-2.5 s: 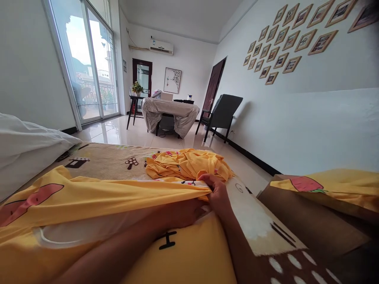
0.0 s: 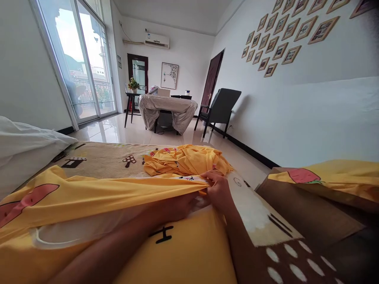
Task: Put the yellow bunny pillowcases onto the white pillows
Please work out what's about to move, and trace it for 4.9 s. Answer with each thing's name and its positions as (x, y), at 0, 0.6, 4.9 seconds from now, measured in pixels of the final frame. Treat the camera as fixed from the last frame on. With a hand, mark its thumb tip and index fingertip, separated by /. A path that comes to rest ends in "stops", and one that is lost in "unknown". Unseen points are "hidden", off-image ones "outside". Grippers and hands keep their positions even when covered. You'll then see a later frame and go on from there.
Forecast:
right hand: (206, 187)/(196, 180) (202, 189)/(192, 180) (209, 168)/(208, 172)

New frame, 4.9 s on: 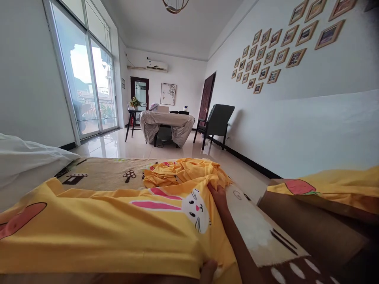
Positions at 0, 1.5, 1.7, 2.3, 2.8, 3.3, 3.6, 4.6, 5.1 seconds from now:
pillow in yellow bunny pillowcase: (115, 233) (119, 228) (120, 230) (123, 232) (120, 232) (116, 232) (110, 235) outside (33, 262)
right hand: (206, 182)/(206, 185) (208, 185)/(206, 184) (210, 182)/(208, 183) (209, 184)/(210, 186) (213, 181)/(210, 184) (203, 184)/(205, 189) (207, 179)/(209, 184) (279, 112)/(271, 145) (189, 190)/(188, 194)

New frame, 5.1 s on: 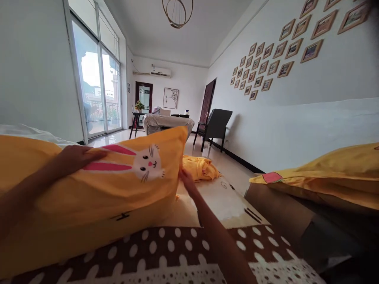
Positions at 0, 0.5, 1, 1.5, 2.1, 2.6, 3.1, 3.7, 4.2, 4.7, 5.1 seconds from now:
pillow in yellow bunny pillowcase: (89, 197) (103, 192) (112, 198) (114, 196) (115, 197) (115, 197) (111, 199) (113, 189) (110, 193) (118, 197) (118, 197)
right hand: (180, 169)/(181, 174) (176, 186)/(175, 192) (173, 186)/(169, 193) (175, 196)/(172, 198) (170, 197)/(168, 196) (170, 205)/(172, 207) (172, 191)/(173, 195) (164, 193)/(165, 179) (172, 184)/(172, 178) (187, 171)/(185, 168) (182, 178)/(180, 182)

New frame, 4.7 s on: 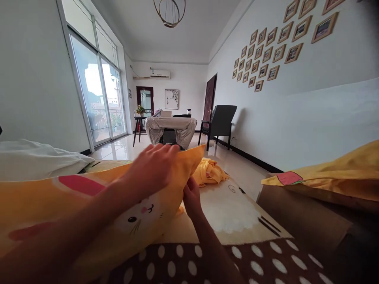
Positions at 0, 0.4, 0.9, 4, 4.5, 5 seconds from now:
pillow in yellow bunny pillowcase: (95, 221) (100, 217) (87, 201) (71, 217) (65, 218) (62, 227)
left hand: (171, 165)/(176, 156) (189, 156)/(188, 158) (174, 107)/(152, 110) unknown
right hand: (183, 180)/(181, 175) (180, 187)/(177, 191) (174, 191)/(171, 201) (133, 235)/(138, 226) (143, 228)/(145, 225) (149, 233)/(148, 230)

